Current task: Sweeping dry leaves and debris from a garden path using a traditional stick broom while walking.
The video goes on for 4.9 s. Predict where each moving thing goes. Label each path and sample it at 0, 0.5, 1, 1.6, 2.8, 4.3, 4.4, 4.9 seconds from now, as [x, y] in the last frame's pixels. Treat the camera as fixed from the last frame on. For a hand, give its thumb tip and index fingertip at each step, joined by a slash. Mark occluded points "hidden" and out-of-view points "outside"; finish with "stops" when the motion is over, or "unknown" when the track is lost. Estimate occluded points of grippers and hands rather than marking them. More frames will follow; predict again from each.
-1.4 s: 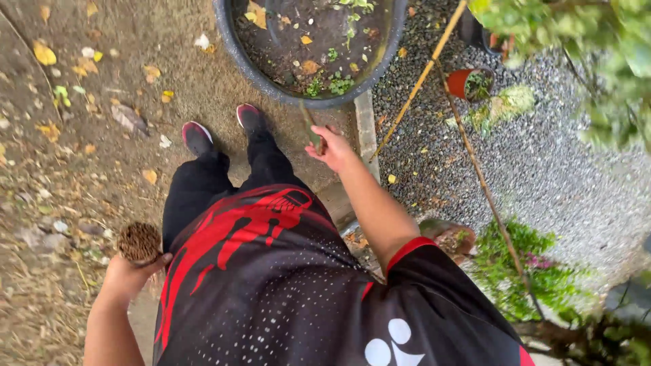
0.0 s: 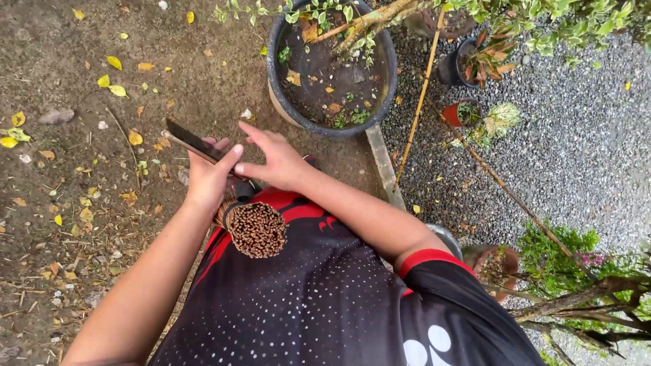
brown stick broom: [247, 222] [278, 191] [414, 188] [414, 202] [356, 172] [357, 111] [346, 108] [359, 104]
green smartphone: [193, 142] [208, 131] [153, 206] [251, 236] [194, 217] [202, 239] [210, 246] [215, 247]
left hand: [238, 144]/[211, 142] [244, 147]/[207, 136] [175, 228]/[147, 226] [266, 254]/[239, 248] [211, 238]/[180, 231] [220, 257]/[190, 255] [228, 264]/[198, 262] [237, 262]/[206, 262]
right hand: [235, 173]/[239, 124] [281, 195]/[271, 205] [428, 265]/[424, 229] [447, 264]/[434, 235] [368, 209]/[364, 193] [370, 154]/[372, 143] [359, 138]/[356, 129] [374, 126]/[364, 118]

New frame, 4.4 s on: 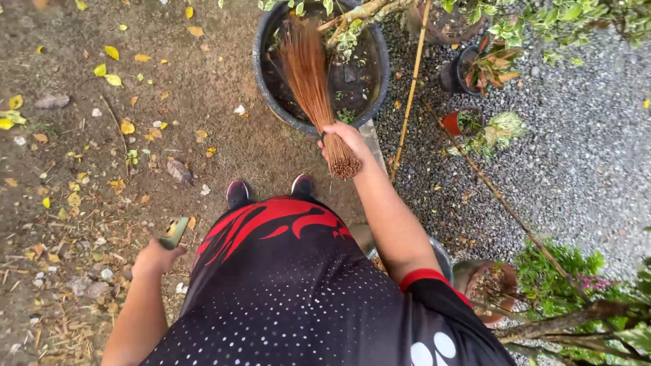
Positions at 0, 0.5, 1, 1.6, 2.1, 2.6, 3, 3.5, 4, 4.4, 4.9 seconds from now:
brown stick broom: [315, 97] [326, 91] [323, 88] [304, 116] [325, 82] [338, 129] [314, 140] [322, 116] [329, 149] [323, 162] [321, 132]
green smartphone: [173, 233] [178, 235] [182, 229] [161, 239] [146, 227] [147, 253] [146, 225] [155, 211] [163, 239] [181, 209] [177, 230]
left hand: [188, 253]/[160, 249] [198, 252]/[169, 250] [193, 248]/[168, 240] [174, 259]/[149, 253] [159, 247]/[134, 238] [161, 271]/[136, 266] [159, 246]/[133, 237] [165, 232]/[138, 220] [176, 258]/[150, 250] [196, 229]/[168, 218] [191, 251]/[162, 238]
right hand: [326, 128]/[328, 121] [338, 114]/[335, 108] [334, 103]/[327, 120] [324, 147]/[326, 136] [335, 116]/[342, 105] [397, 192]/[386, 169] [327, 189]/[333, 171] [328, 162]/[341, 140] [365, 201]/[363, 180] [400, 239]/[382, 200] [338, 166]/[337, 152]

